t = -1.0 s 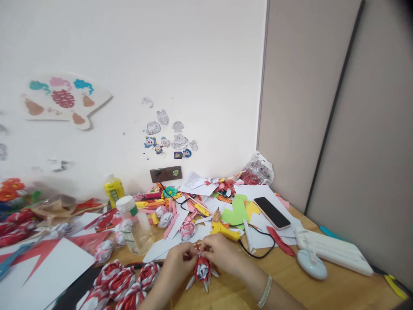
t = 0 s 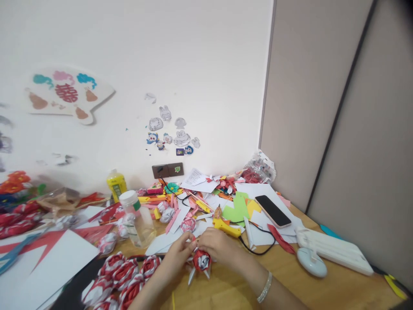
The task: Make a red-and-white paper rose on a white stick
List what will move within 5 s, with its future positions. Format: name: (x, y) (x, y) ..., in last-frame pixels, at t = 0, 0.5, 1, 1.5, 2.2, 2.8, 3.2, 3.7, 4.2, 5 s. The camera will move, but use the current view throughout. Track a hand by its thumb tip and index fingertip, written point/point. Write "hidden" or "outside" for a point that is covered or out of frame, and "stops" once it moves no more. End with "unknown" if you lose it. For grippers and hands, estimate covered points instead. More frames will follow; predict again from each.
red-and-white paper rose on a white stick: (201, 261) (203, 262) (198, 262) (197, 260) (204, 248) (206, 253) (204, 252) (204, 261) stops
left hand: (202, 242)/(195, 247) (201, 241)/(195, 246) (198, 239)/(193, 246) (197, 237)/(191, 246) (199, 235)/(195, 238) (203, 243)/(204, 233) (202, 241)/(202, 241) (204, 243)/(201, 247) (201, 246)/(197, 254) (203, 247)/(203, 245)

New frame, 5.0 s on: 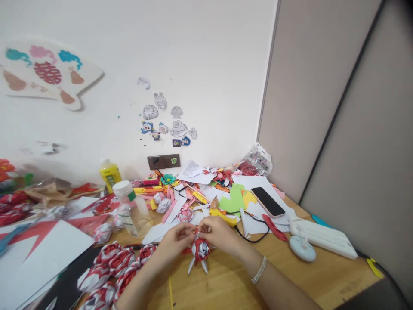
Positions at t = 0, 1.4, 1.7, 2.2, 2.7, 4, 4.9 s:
red-and-white paper rose on a white stick: (200, 249) (195, 238) (197, 238) (198, 241) (198, 244) (198, 250) (198, 254)
left hand: (199, 235)/(199, 234) (194, 224)/(191, 232) (197, 225)/(194, 233) (197, 229)/(197, 229) (195, 233)/(196, 233) (197, 236)/(198, 241) (199, 237)/(195, 247)
right hand: (199, 237)/(198, 237) (199, 222)/(197, 219) (196, 225)/(197, 223) (197, 230)/(198, 228) (197, 233)/(198, 230) (199, 237)/(197, 238) (200, 241)/(199, 244)

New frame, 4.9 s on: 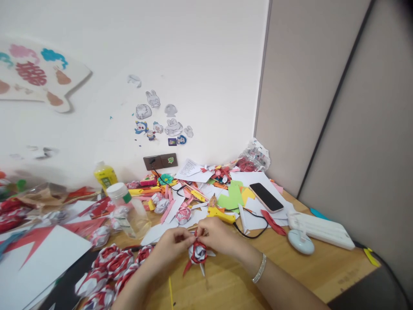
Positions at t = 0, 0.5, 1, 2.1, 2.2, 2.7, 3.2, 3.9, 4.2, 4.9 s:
red-and-white paper rose on a white stick: (197, 252) (193, 245) (189, 243) (197, 239) (197, 241) (197, 242) (196, 244) (194, 255) (196, 256) (194, 252)
left hand: (198, 236)/(194, 245) (193, 226)/(190, 235) (191, 223)/(186, 233) (197, 229)/(195, 229) (197, 229)/(195, 229) (197, 231)/(194, 232) (197, 231)/(192, 231) (199, 239)/(192, 242) (198, 241)/(191, 242) (193, 239)/(193, 240)
right hand: (199, 240)/(197, 243) (193, 230)/(190, 236) (197, 236)/(184, 238) (195, 227)/(198, 226) (195, 227)/(198, 226) (192, 228)/(196, 225) (191, 229)/(196, 228) (194, 242)/(196, 238) (195, 243)/(195, 241) (198, 239)/(197, 245)

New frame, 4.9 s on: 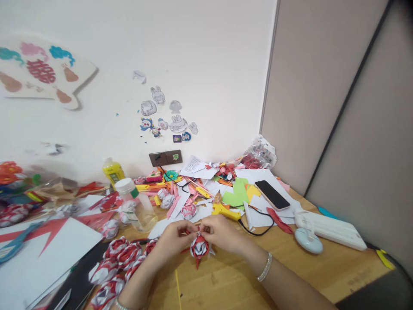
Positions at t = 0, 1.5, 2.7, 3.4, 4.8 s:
red-and-white paper rose on a white stick: (199, 246) (199, 240) (197, 231) (200, 231) (197, 242)
left hand: (199, 234)/(198, 235) (201, 225)/(198, 232) (195, 215)/(196, 221) (197, 225)/(197, 224) (198, 230)/(197, 235)
right hand: (204, 234)/(202, 239) (198, 230)/(194, 233) (201, 218)/(204, 214) (199, 221)/(203, 223) (199, 231)/(198, 231)

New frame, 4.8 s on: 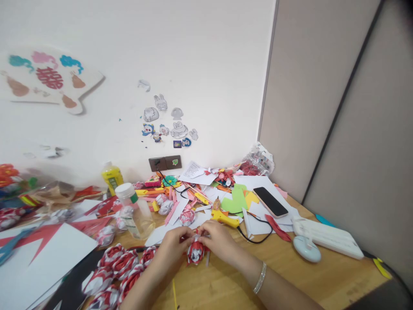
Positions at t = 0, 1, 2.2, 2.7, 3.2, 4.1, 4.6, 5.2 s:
red-and-white paper rose on a white stick: (196, 251) (196, 234) (192, 234) (191, 232) (192, 229) (201, 237) stops
left hand: (197, 238)/(196, 243) (200, 237)/(195, 213) (194, 235)/(193, 222) (194, 232)/(192, 220) (200, 233)/(191, 217) (196, 232)/(198, 226) (193, 230)/(195, 227) (196, 230)/(195, 229)
right hand: (198, 239)/(197, 239) (200, 223)/(204, 224) (202, 231)/(192, 227) (204, 230)/(194, 222) (202, 219)/(205, 219) (200, 227)/(201, 227) (198, 230)/(198, 233) (200, 228)/(199, 232)

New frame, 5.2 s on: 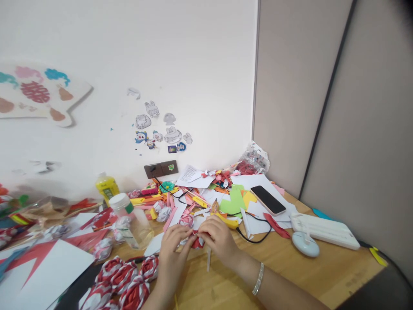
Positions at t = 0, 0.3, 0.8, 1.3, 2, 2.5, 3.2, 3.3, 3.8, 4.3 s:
red-and-white paper rose on a white stick: (197, 241) (197, 239) (196, 239) (197, 244) (197, 246) (198, 253) (197, 262) (197, 261) (194, 245) (194, 244)
left hand: (194, 235)/(194, 234) (192, 235)/(192, 235) (191, 236)/(192, 236) (194, 238)/(190, 239) (194, 238)/(190, 239) (195, 242)/(190, 241) (194, 248)/(190, 248) (194, 245)/(191, 248) (192, 240)/(195, 243) (192, 239)/(193, 243)
right hand: (198, 233)/(197, 237) (197, 233)/(196, 238) (198, 234)/(195, 238) (198, 236)/(194, 238) (198, 238)/(193, 240) (195, 242)/(193, 243) (193, 246)/(191, 249) (193, 244)/(193, 245) (196, 237)/(196, 241) (195, 238)/(192, 234)

